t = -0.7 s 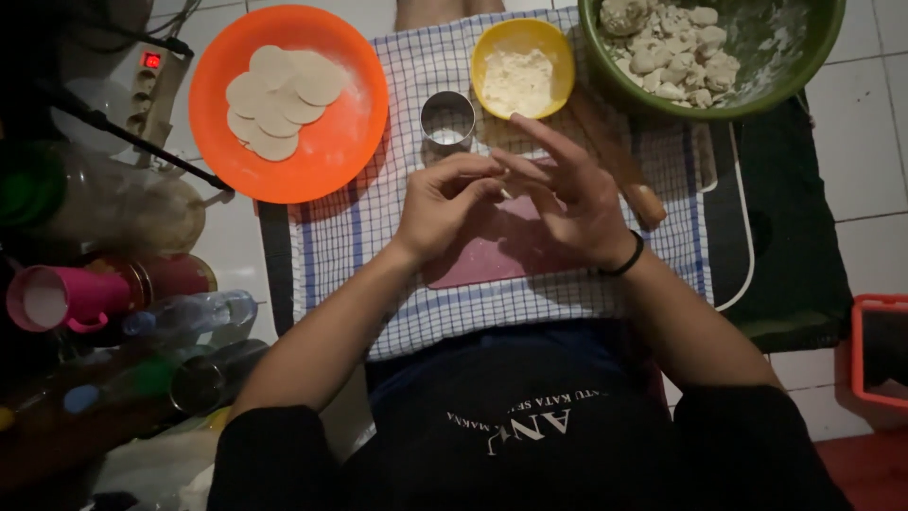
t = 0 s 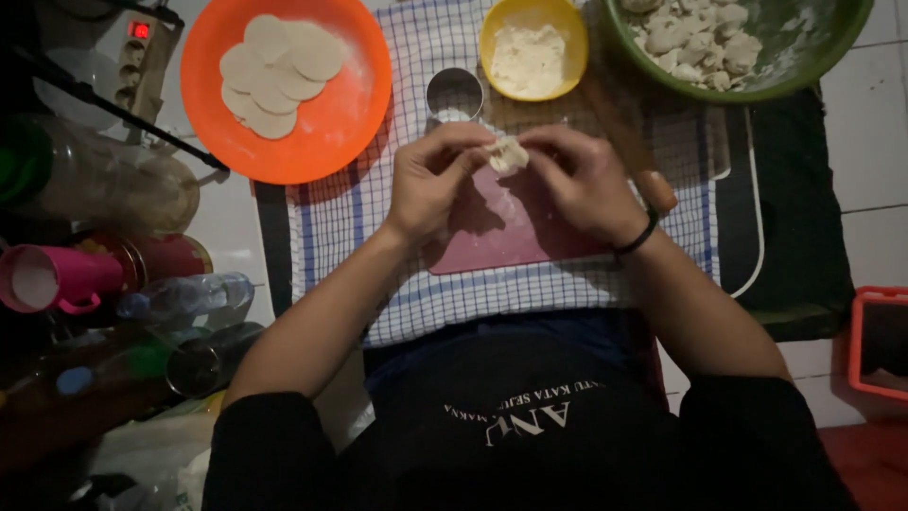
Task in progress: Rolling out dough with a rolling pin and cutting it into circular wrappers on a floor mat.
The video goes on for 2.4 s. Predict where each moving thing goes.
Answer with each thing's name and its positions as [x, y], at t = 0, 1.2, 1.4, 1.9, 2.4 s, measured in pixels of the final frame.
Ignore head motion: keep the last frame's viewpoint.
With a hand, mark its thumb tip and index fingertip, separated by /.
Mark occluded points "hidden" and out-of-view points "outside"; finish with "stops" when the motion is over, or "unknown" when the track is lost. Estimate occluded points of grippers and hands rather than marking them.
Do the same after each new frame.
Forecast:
left hand: [495, 147]/[500, 137] [498, 155]/[502, 146] [500, 156]/[504, 149] [510, 161]/[515, 154] [498, 152]/[502, 146]
right hand: [525, 157]/[515, 148] [518, 151]/[513, 146] [516, 153]/[515, 146] [516, 162]/[512, 161] [543, 136]/[520, 126]

